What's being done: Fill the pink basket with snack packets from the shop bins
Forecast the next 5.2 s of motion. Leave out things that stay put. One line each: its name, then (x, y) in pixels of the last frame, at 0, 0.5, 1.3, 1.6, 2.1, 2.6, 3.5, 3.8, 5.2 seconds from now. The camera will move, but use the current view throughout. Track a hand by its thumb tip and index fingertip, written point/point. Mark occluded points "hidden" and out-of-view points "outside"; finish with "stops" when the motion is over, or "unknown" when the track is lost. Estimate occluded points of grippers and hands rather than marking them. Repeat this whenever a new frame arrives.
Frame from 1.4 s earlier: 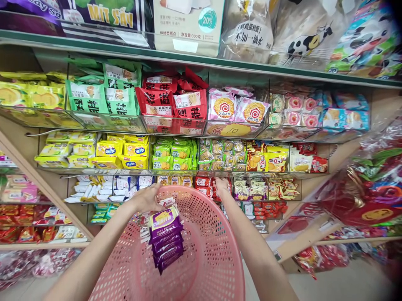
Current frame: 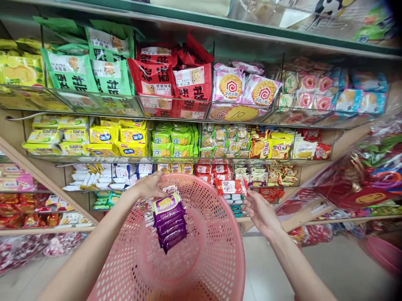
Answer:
pink plastic basket: (171, 241) (173, 242) (169, 244) (170, 244) (170, 246) (168, 249) (169, 251) (169, 247) (165, 237)
red and white snack packet: (231, 187) (203, 222) (197, 219) (197, 218) (195, 224) (192, 227) (188, 221) (191, 224) (184, 219)
purple and cream snack packet: (167, 205) (168, 206) (163, 207) (163, 207) (162, 207) (162, 208) (163, 209) (161, 209) (151, 209)
left hand: (167, 196)/(164, 175) (168, 196)/(165, 175) (164, 197)/(161, 176) (165, 198)/(161, 176) (165, 197)/(161, 175) (163, 198)/(159, 177) (165, 199)/(160, 177) (163, 198)/(158, 178) (154, 197)/(148, 181)
right hand: (246, 192)/(247, 192) (213, 216)/(218, 218) (206, 220)/(212, 224) (205, 223)/(211, 226) (202, 236)/(202, 239) (197, 245)/(194, 219) (191, 233)/(193, 217) (192, 215)/(193, 209) (208, 173)/(202, 166)

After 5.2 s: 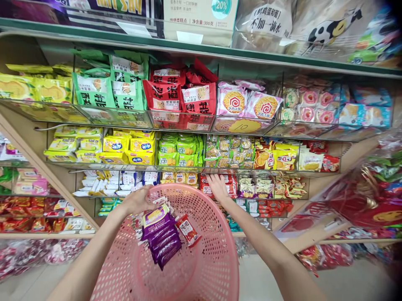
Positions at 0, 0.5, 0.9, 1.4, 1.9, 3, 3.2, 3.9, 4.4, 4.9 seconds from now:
pink plastic basket: (168, 247) (166, 251) (171, 254) (171, 257) (169, 258) (168, 249) (168, 243) (172, 238) stops
red and white snack packet: hidden hidden (199, 211) (192, 230) (188, 230) (187, 233) (186, 232) (188, 230) stops
right hand: (213, 182)/(206, 175) (218, 185)/(211, 177) (201, 213)/(199, 207) (196, 232)/(193, 227) (190, 234)/(186, 225) (231, 185)/(226, 179) (227, 182)/(224, 176) (224, 182)/(223, 175) (228, 181)/(222, 175) (229, 183)/(221, 175)

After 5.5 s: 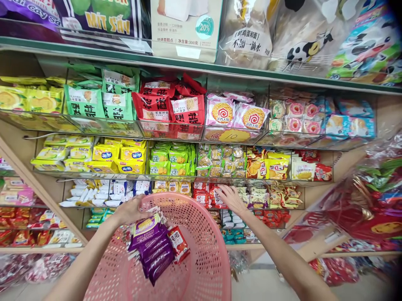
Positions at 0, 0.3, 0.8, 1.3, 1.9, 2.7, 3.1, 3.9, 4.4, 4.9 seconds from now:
pink plastic basket: (160, 251) (159, 256) (159, 266) (163, 264) (162, 269) (161, 271) (160, 273) (163, 269) (160, 262) (176, 263)
red and white snack packet: (218, 197) (220, 200) (190, 223) (181, 235) (182, 237) (183, 244) (184, 248) (185, 244) (179, 242) (191, 254)
purple and cream snack packet: (146, 227) (146, 227) (148, 227) (143, 229) (145, 227) (144, 229) (147, 224) (154, 219) (147, 220) (154, 231)
left hand: (152, 212)/(145, 196) (154, 212)/(147, 198) (157, 213)/(149, 196) (157, 215)/(149, 196) (160, 214)/(153, 197) (159, 213)/(153, 196) (160, 201)/(154, 200) (163, 202)/(155, 202) (156, 202)/(149, 201) (157, 211)/(155, 213)
right hand: (222, 196)/(215, 189) (224, 203)/(220, 195) (193, 233)/(195, 214) (183, 240)/(186, 225) (181, 237)/(186, 224) (159, 223)/(162, 233) (163, 215)/(163, 222) (187, 209)/(184, 215) (220, 235)/(220, 228) (230, 249)/(227, 237)

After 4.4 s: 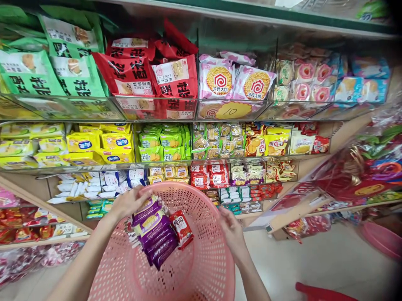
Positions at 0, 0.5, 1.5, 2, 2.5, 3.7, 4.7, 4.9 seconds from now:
pink plastic basket: (163, 246) (180, 245) (198, 253) (191, 246) (192, 244) (192, 244) (192, 248) (191, 249)
red and white snack packet: (180, 226) (193, 235) (210, 239) (206, 234) (205, 231) (205, 230) hidden hidden
purple and cream snack packet: (145, 209) (154, 218) (175, 215) (175, 211) stops
left hand: (152, 191)/(145, 190) (155, 199)/(153, 201) (177, 196)/(174, 199) stops
right hand: (221, 214)/(220, 208) (231, 226)/(227, 215) (251, 233)/(246, 222) (242, 228)/(239, 219) (239, 223)/(237, 216) (203, 183)/(195, 176) (205, 224)/(206, 221) (205, 224)/(204, 222)

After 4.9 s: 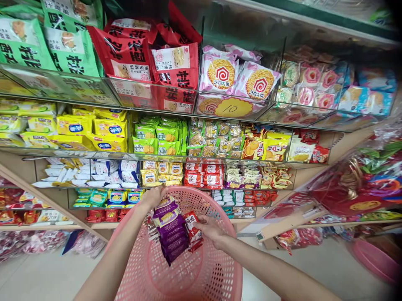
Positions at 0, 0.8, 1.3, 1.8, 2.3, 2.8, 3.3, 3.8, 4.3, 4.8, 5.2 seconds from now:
pink plastic basket: (176, 247) (177, 243) (178, 243) (177, 244) (176, 244) (176, 245) (175, 246) (175, 246) (172, 242) (170, 239) (168, 238)
red and white snack packet: hidden hidden hidden (193, 179) (195, 181) (195, 222) (192, 223) (191, 223) (189, 222) stops
purple and cream snack packet: (164, 207) (164, 205) (164, 208) (163, 207) (163, 208) (163, 206) (162, 207) (161, 208) (158, 210) stops
left hand: (168, 189)/(163, 192) (167, 188)/(163, 192) (167, 190)/(163, 193) (166, 190)/(162, 193) (166, 190)/(162, 194) (167, 189)/(162, 192) (165, 189)/(161, 193) (164, 190)/(160, 193) (160, 191)/(158, 194) (157, 191)/(154, 195) (157, 191)/(154, 195)
right hand: (192, 223)/(193, 221) (198, 185)/(194, 182) (196, 187)/(194, 186) (196, 185)/(194, 182) (200, 182)/(199, 179) (199, 222)/(200, 222) (194, 224)/(196, 223) (203, 197)/(202, 197) (214, 174)/(210, 165) stops

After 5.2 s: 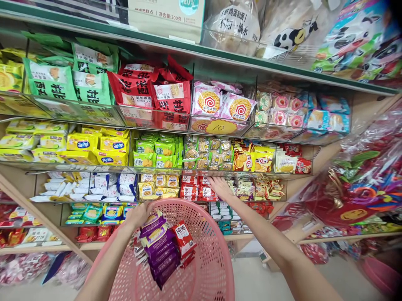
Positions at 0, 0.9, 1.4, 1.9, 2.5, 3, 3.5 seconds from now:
pink plastic basket: (163, 254) (166, 260) (166, 263) (166, 264) (165, 257) (169, 241) (174, 223)
red and white snack packet: hidden (190, 213) (183, 228) stops
right hand: (210, 184)/(207, 177) (194, 223)/(191, 206) (185, 232)/(187, 213) (183, 229)/(184, 218) (190, 228)/(191, 218) (199, 222)/(197, 217) (198, 220)/(195, 219)

